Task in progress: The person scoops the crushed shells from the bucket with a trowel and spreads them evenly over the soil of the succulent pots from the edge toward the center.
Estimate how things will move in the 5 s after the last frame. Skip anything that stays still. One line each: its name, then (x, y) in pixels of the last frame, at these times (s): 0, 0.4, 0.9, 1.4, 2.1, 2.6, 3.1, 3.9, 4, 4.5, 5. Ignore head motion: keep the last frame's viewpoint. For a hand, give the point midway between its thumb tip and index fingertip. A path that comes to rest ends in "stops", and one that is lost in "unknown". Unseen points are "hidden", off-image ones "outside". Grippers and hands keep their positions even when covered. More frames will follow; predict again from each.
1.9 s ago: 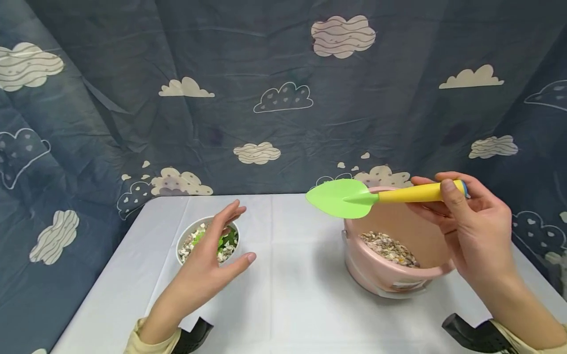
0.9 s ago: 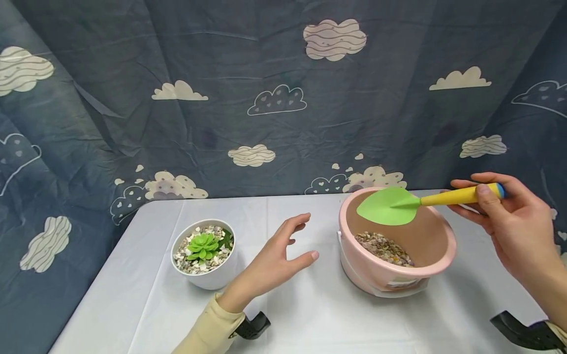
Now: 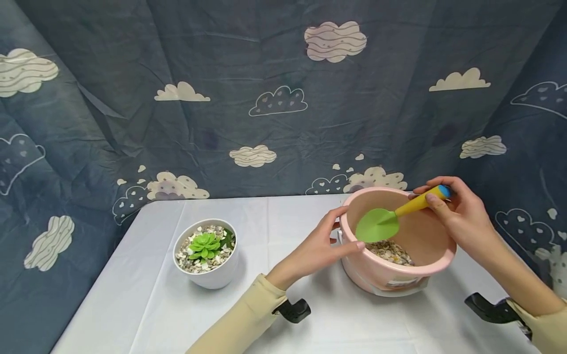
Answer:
green trowel with yellow handle: (396, 213) (392, 212) (391, 216) (397, 218) (405, 226) (411, 232) (410, 232) (404, 240) (404, 240) (393, 241) (385, 238)
right hand: (430, 191) (417, 191) (413, 187) (408, 194) (415, 200) (415, 200) (416, 200) (405, 205) (404, 205) (396, 203) (392, 200)

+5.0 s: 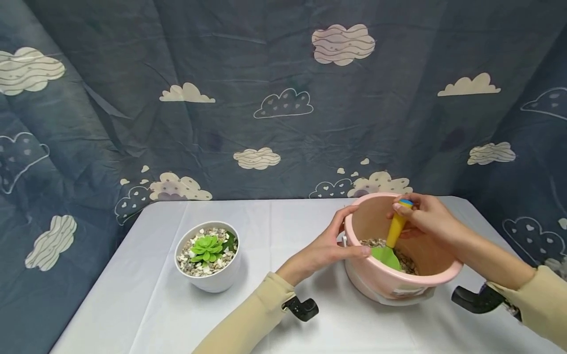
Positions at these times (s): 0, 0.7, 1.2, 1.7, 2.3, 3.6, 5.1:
green trowel with yellow handle: (391, 245) (392, 234) (408, 231) (420, 229) (428, 229) (420, 220) (354, 214)
left hand: (370, 225) (370, 226) (370, 226) (370, 225) (369, 224) (344, 218) (259, 219)
right hand: (398, 206) (415, 195) (443, 198) (462, 200) (483, 205) (483, 199) (414, 193)

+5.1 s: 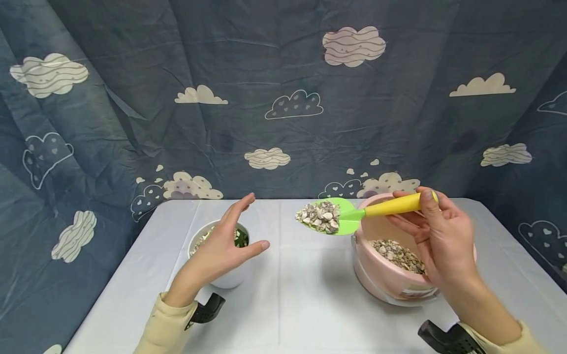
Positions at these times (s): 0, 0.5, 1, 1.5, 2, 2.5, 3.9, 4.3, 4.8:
green trowel with yellow handle: (363, 213) (334, 217) (313, 219) (286, 220) (278, 215) (274, 215) stops
left hand: (269, 217) (234, 229) (221, 238) (219, 242) stops
right hand: (423, 193) (390, 192) (365, 195) (335, 197) (319, 195) (311, 195) (305, 195) stops

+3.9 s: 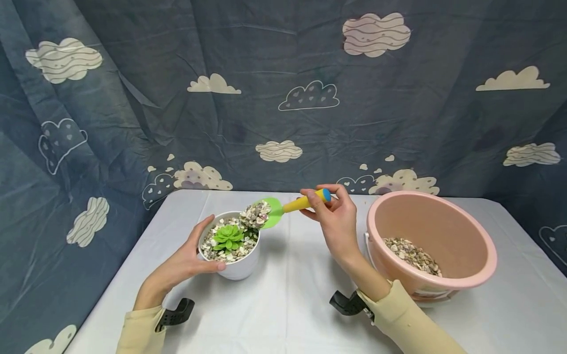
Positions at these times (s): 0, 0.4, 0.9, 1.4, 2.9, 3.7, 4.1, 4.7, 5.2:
green trowel with yellow handle: (282, 209) (285, 209) (282, 209) (281, 210) (283, 207) (277, 204) (274, 203) (271, 201) (279, 200)
right hand: (319, 191) (323, 190) (318, 191) (317, 193) (320, 189) (314, 188) (311, 187) (309, 181) (318, 181)

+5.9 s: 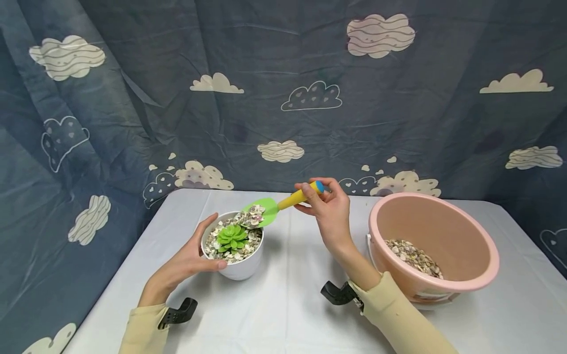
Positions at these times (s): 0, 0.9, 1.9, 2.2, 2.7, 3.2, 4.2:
right hand: (313, 183) (301, 175) (319, 180) (322, 182) (320, 186) stops

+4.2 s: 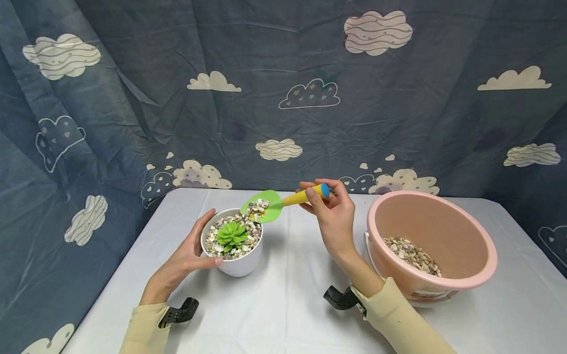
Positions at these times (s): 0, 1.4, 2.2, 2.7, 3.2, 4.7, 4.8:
right hand: (318, 186) (318, 190) (315, 193) (314, 197) (316, 197) (313, 201) (311, 203)

